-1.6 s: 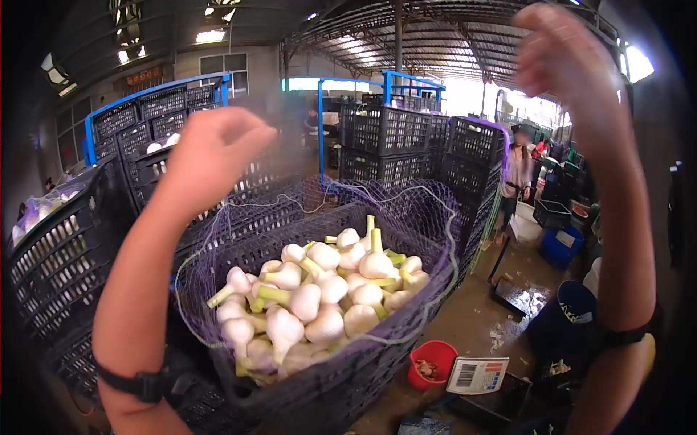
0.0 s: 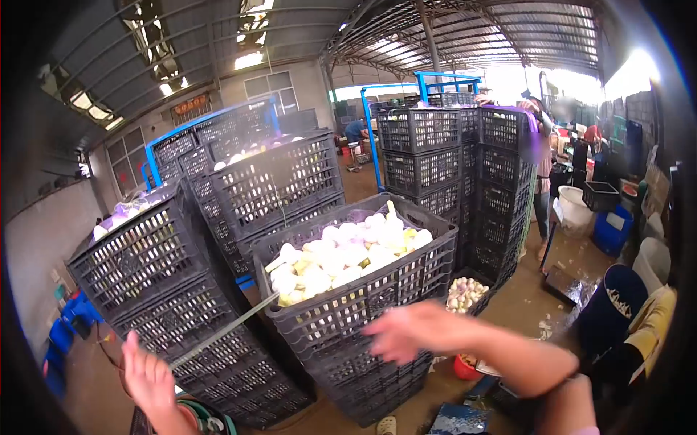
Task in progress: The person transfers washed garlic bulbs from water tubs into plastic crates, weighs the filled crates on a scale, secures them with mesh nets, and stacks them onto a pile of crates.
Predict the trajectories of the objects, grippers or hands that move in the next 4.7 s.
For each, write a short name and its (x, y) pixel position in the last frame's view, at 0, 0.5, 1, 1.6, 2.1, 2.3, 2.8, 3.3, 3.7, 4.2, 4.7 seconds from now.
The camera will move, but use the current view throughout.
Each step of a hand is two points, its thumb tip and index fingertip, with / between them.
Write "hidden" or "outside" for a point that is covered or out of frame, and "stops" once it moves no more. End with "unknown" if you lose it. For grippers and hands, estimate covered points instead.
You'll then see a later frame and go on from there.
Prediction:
purple mesh net with green drawstring: (351, 241) (364, 236) (375, 229) (366, 224) (359, 224) (359, 225) (371, 228) (381, 223) (367, 228) (361, 236) (351, 216)
left hand: (117, 338)/(123, 320) outside (360, 193)/(385, 216) (366, 235)/(367, 216) (354, 221)/(355, 218) (358, 220)/(359, 218) (367, 226)/(361, 225) (360, 192)/(369, 186) (366, 237)/(355, 223) (360, 232)/(360, 229) (347, 186)/(337, 167)
right hand: (409, 297)/(390, 317) (475, 224)/(475, 239) (421, 219)/(420, 231) (360, 195)/(363, 204) (447, 225)/(451, 229) (479, 231)/(474, 243) (527, 225)/(527, 231) (474, 223)/(474, 225) (434, 188)/(428, 191) (545, 220)/(543, 230) (391, 96)/(388, 100)

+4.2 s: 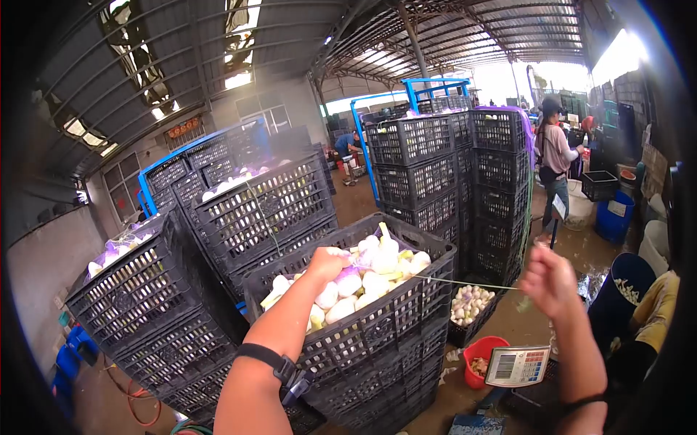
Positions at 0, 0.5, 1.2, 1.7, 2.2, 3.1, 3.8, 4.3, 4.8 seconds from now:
purple mesh net with green drawstring: (351, 269) (332, 257) (315, 292) hidden hidden hidden hidden hidden hidden
left hand: (351, 260)/(352, 256) (329, 219)/(318, 198) outside unknown
right hand: (549, 234)/(548, 247) (368, 114)/(365, 119) (412, 335)/(406, 310) outside outside outside outside unknown

